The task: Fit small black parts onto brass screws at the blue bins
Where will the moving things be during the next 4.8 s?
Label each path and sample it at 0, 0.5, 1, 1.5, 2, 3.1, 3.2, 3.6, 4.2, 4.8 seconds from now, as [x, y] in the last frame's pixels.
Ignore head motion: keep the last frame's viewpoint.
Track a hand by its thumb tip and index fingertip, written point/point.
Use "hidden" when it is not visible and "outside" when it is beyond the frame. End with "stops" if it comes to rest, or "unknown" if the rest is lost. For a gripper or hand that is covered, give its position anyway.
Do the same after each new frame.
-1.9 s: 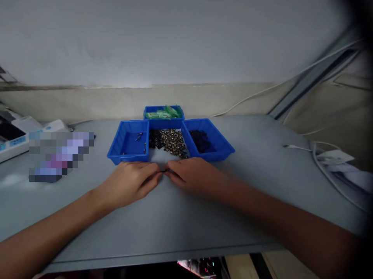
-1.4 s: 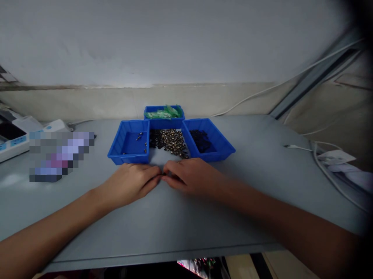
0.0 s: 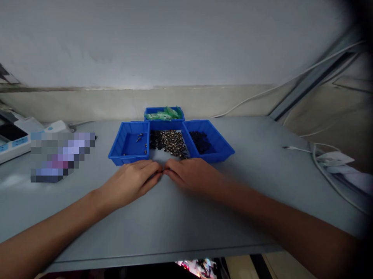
left hand: [159, 176]/[157, 177] [159, 175]/[156, 177] [161, 176]/[163, 172] [160, 176]/[161, 172] [160, 180]/[156, 182] [159, 178]/[159, 176] [158, 177]/[155, 176] stops

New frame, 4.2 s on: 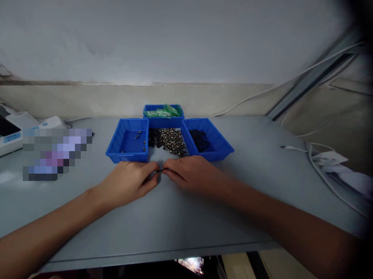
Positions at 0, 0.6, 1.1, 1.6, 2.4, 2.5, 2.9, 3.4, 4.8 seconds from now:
left hand: [156, 176]/[152, 176] [156, 176]/[152, 176] [157, 176]/[152, 176] [158, 176]/[154, 176] [160, 177]/[162, 171] [161, 179]/[164, 173] [161, 178]/[161, 175] [158, 180]/[152, 183] [156, 175]/[154, 174]

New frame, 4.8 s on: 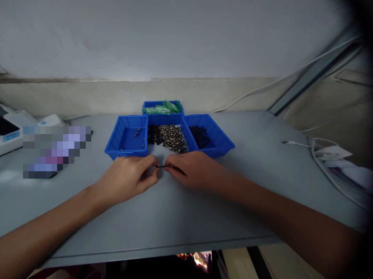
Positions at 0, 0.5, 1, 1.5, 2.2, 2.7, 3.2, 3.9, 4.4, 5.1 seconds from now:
left hand: [156, 171]/[154, 171] [159, 176]/[152, 179] [157, 171]/[157, 169] [161, 175]/[162, 170] [157, 174]/[152, 176] [154, 171]/[151, 173] [156, 172]/[152, 173] [153, 173]/[149, 177] [154, 172]/[148, 176] [156, 173]/[151, 174]
right hand: [169, 168]/[170, 170] [167, 170]/[169, 173] [169, 168]/[170, 172] [167, 171]/[167, 175] [169, 168]/[173, 171] [177, 168]/[169, 173] [207, 131]/[201, 133] [153, 144]/[152, 145] [157, 142]/[153, 146] [165, 169]/[161, 172]

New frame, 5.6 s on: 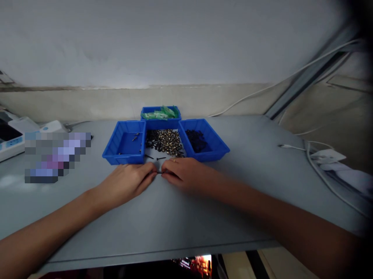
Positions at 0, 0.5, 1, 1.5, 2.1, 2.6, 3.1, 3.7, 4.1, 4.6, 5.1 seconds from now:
right hand: [166, 175]/[169, 178] [167, 175]/[171, 179] [167, 172]/[170, 175] [163, 172]/[169, 175] [165, 173]/[170, 178] [166, 175]/[169, 179] [163, 175]/[168, 178] [163, 180]/[165, 185] [162, 180]/[171, 184] [163, 175]/[170, 182] [166, 173]/[170, 181]

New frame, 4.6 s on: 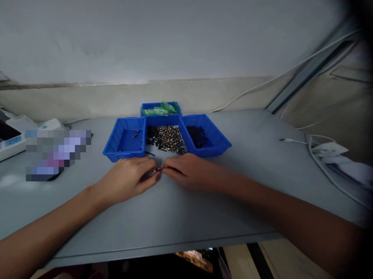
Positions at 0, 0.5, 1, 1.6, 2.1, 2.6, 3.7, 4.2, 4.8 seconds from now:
left hand: [158, 175]/[153, 176] [157, 175]/[152, 177] [156, 173]/[155, 171] [157, 175]/[159, 172] [152, 177]/[154, 175] [157, 174]/[153, 174] [144, 169]/[162, 159] [149, 170]/[159, 166] [157, 173]/[154, 175]
right hand: [165, 171]/[172, 178] [167, 169]/[171, 177] [167, 167]/[171, 173] [165, 171]/[168, 176] [165, 173]/[166, 175] [166, 170]/[170, 174] [167, 167]/[169, 168] stops

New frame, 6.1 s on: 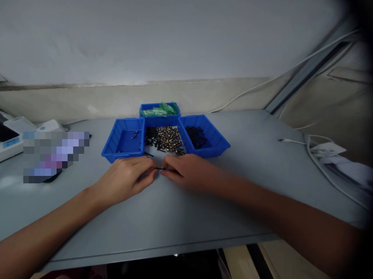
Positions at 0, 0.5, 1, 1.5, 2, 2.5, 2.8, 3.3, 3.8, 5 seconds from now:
left hand: [153, 174]/[152, 174] [154, 176]/[149, 179] [153, 173]/[147, 175] [152, 173]/[149, 174] [153, 171]/[151, 171] [154, 169]/[151, 171] [154, 170]/[151, 172] [155, 170]/[155, 168] [155, 177]/[160, 174] [156, 175]/[156, 174]
right hand: [165, 172]/[170, 173] [164, 179]/[166, 178] [166, 170]/[167, 171] [167, 173]/[169, 173] [166, 169]/[171, 170] [167, 168]/[168, 167] [167, 167]/[169, 166] [166, 167]/[170, 170] [163, 173]/[166, 175] [167, 172]/[170, 175]

